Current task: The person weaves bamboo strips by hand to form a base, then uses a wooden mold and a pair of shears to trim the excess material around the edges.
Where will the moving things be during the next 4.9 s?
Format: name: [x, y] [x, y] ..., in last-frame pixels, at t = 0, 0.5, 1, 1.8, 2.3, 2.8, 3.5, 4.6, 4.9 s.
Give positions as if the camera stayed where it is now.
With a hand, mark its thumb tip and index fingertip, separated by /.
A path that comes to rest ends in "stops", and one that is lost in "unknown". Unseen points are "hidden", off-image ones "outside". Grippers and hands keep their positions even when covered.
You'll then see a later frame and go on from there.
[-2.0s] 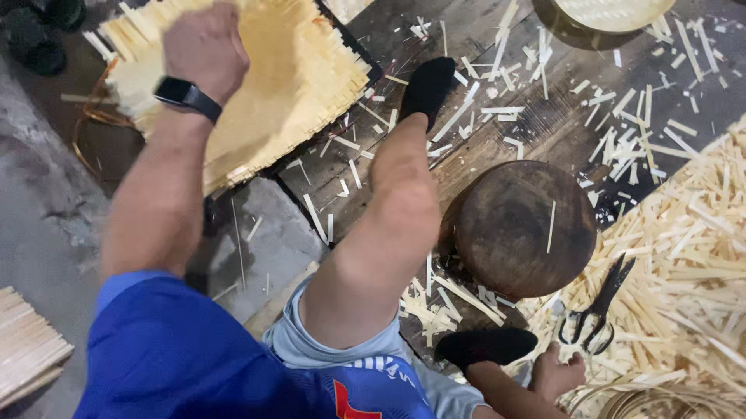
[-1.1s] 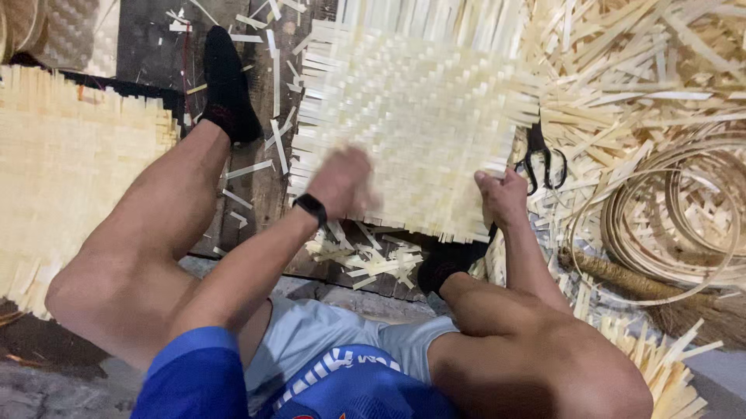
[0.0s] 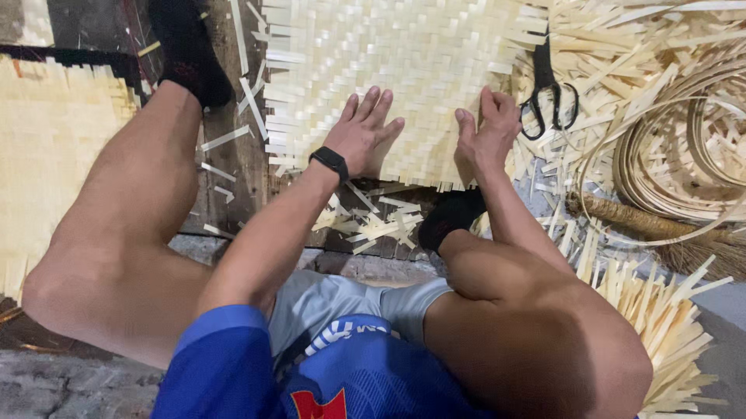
woven bamboo mat: [394, 76] [398, 71] [398, 35] [391, 70] stops
thin bamboo hoop: [674, 157] [674, 157] [674, 157] [723, 76] [348, 27] [418, 25] [414, 21] [387, 75] [389, 78]
left hand: [371, 151]/[392, 114] [374, 167]/[402, 123] [386, 167]/[411, 127] [540, 176]/[547, 108] outside outside/[235, 20] [222, 23]/[254, 35] [296, 78]/[295, 61] [301, 82]/[294, 72]
right hand: [460, 115]/[486, 91] [461, 116]/[486, 89] [493, 120]/[523, 99] [662, 151]/[675, 142] outside [640, 23]/[574, 44] [639, 24]/[563, 34] [482, 82]/[487, 70] [481, 82]/[483, 72]

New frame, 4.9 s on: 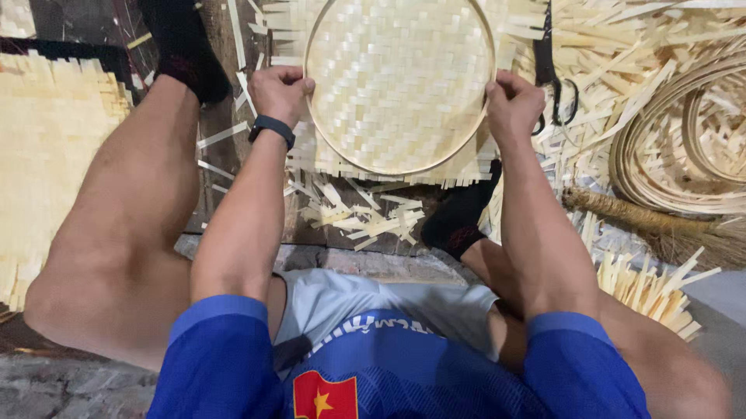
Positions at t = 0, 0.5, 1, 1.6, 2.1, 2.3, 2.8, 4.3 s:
woven bamboo mat: [400, 79] [400, 79] [400, 79] [400, 79] [418, 56] [415, 55] [407, 81] [384, 96]
thin bamboo hoop: [400, 79] [400, 79] [401, 82] [398, 81] [413, 72] [407, 82] [408, 89] [405, 99]
left hand: [308, 83]/[301, 72] [313, 82]/[306, 72] [312, 86]/[306, 73] [307, 80]/[302, 71] outside outside outside/[393, 5] [316, 21]/[321, 64]
right hand: [491, 83]/[494, 74] [492, 77]/[494, 71] [491, 84]/[493, 79] [490, 86]/[497, 77] [359, 166]/[363, 126] [374, 118]/[379, 91] outside outside/[381, 16]

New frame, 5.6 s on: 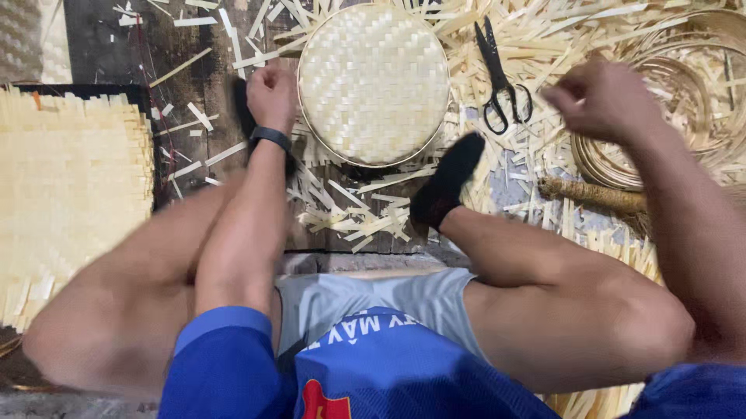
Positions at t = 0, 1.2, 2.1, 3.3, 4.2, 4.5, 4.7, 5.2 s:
woven bamboo mat: [373, 85] [374, 102] [376, 86] [366, 91] [349, 92] [350, 95] [352, 91] [352, 101]
round dark wooden mold: hidden [377, 75] [376, 67] [374, 78] [357, 88] [355, 92] [359, 88] [362, 90]
small bunch of bamboo strips: hidden hidden hidden hidden hidden [544, 14] [477, 46] [344, 59]
left hand: [285, 70]/[276, 72] [261, 58]/[272, 59] [403, 129]/[394, 88] [391, 117]/[364, 92] [390, 125]/[388, 69] [392, 130]/[389, 77] [332, 106]/[325, 95] [254, 140]/[244, 143]
right hand: [545, 97]/[559, 103] [471, 78]/[449, 80] [466, 148]/[464, 148] [634, 103]/[617, 112] [460, 25]/[464, 22] [543, 14]/[536, 27] [459, 89]/[453, 90] [372, 110]/[383, 88]

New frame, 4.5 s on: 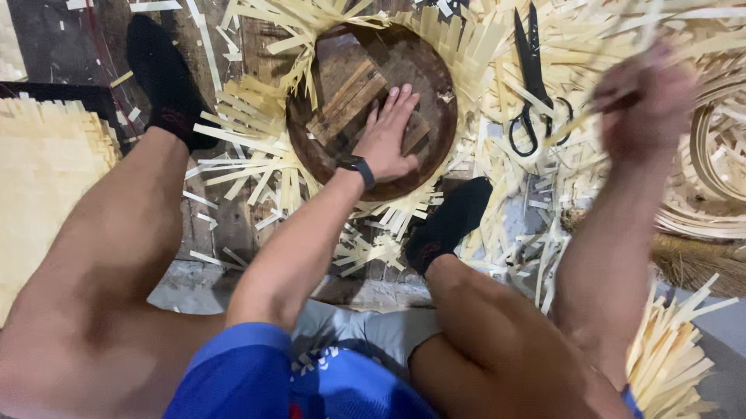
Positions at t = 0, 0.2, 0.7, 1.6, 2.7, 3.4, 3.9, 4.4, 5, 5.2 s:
woven bamboo mat: [364, 114] [366, 112] [367, 116] [370, 116] [397, 122] [411, 102] [418, 98] [422, 97] [413, 86] [413, 87]
round dark wooden mold: [371, 111] [375, 110] [379, 112] [383, 111] [404, 120] [420, 102] [423, 100] [427, 99] [419, 87] [421, 86]
black shears: [535, 91] [535, 91] [535, 91] [535, 91] [535, 91] [535, 91] [535, 91] [535, 91] [535, 101] [519, 139]
small bunch of bamboo strips: [629, 52] [528, 79] [359, 76] [379, 80] [463, 86] hidden hidden hidden hidden hidden
left hand: [410, 159]/[413, 96] [342, 129]/[333, 116] [255, 150]/[246, 151] [267, 168]/[252, 151] [406, 130]/[409, 114] [451, 162]/[447, 95] [447, 147]/[447, 99] [450, 143]/[449, 97] [446, 133]/[449, 74] [457, 126]/[444, 65]
right hand: [628, 51]/[613, 67] [495, 129]/[488, 129] [387, 138]/[403, 113] [390, 135]/[407, 110] [455, 150]/[437, 135] [636, 409]/[632, 409] [590, 145]/[614, 136] [735, 53]/outside [538, 147]/[550, 140] [531, 172]/[546, 171]

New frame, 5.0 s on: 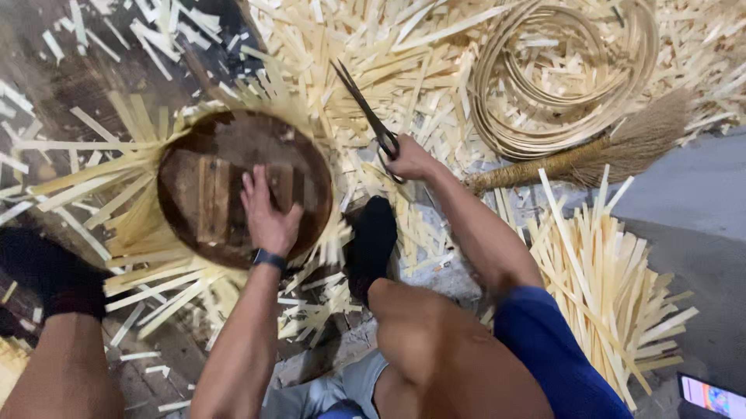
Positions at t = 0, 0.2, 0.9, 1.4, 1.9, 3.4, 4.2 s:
woven bamboo mat: [239, 192] [238, 193] [238, 195] [239, 200] [237, 202] [241, 204] [235, 216]
round dark wooden mold: [245, 190] [245, 189] [244, 193] [244, 198] [242, 199] [246, 211] [239, 222]
black shears: [375, 126] [379, 165] [330, 131] [356, 157] [343, 143] [338, 137] [321, 145]
left hand: [298, 208]/[263, 166] [302, 198]/[250, 164] [297, 210]/[256, 166] [298, 228]/[267, 177] [293, 230]/[262, 178] [250, 267]/[276, 236] [285, 198]/[195, 207]
right hand: [393, 166]/[399, 154] [393, 193]/[406, 185] [346, 160]/[359, 138] [353, 183]/[376, 172] [350, 164]/[365, 148] [346, 169]/[372, 159] [326, 164]/[354, 140]

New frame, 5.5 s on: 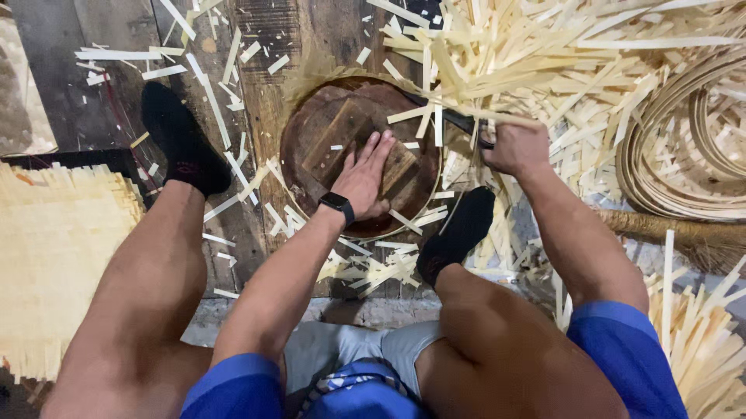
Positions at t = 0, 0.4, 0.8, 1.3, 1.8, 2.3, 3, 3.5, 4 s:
black shears: [460, 120] [463, 114] [454, 114] [446, 110] [444, 107] [433, 101] [546, 107] stops
left hand: [386, 207]/[390, 136] [366, 192]/[394, 151] [363, 191]/[393, 163] [352, 198]/[393, 182] [351, 207]/[385, 206] [406, 157]/[333, 129] [411, 88]/[399, 84] [427, 100]/[413, 93] [326, 95]/[317, 93]
right hand: [481, 146]/[501, 133] [484, 139]/[499, 135] [469, 128]/[488, 132] [471, 128]/[486, 127] [474, 125]/[488, 124] [459, 130]/[474, 106] [473, 155]/[478, 151] [445, 157]/[449, 163] [436, 180]/[441, 181]

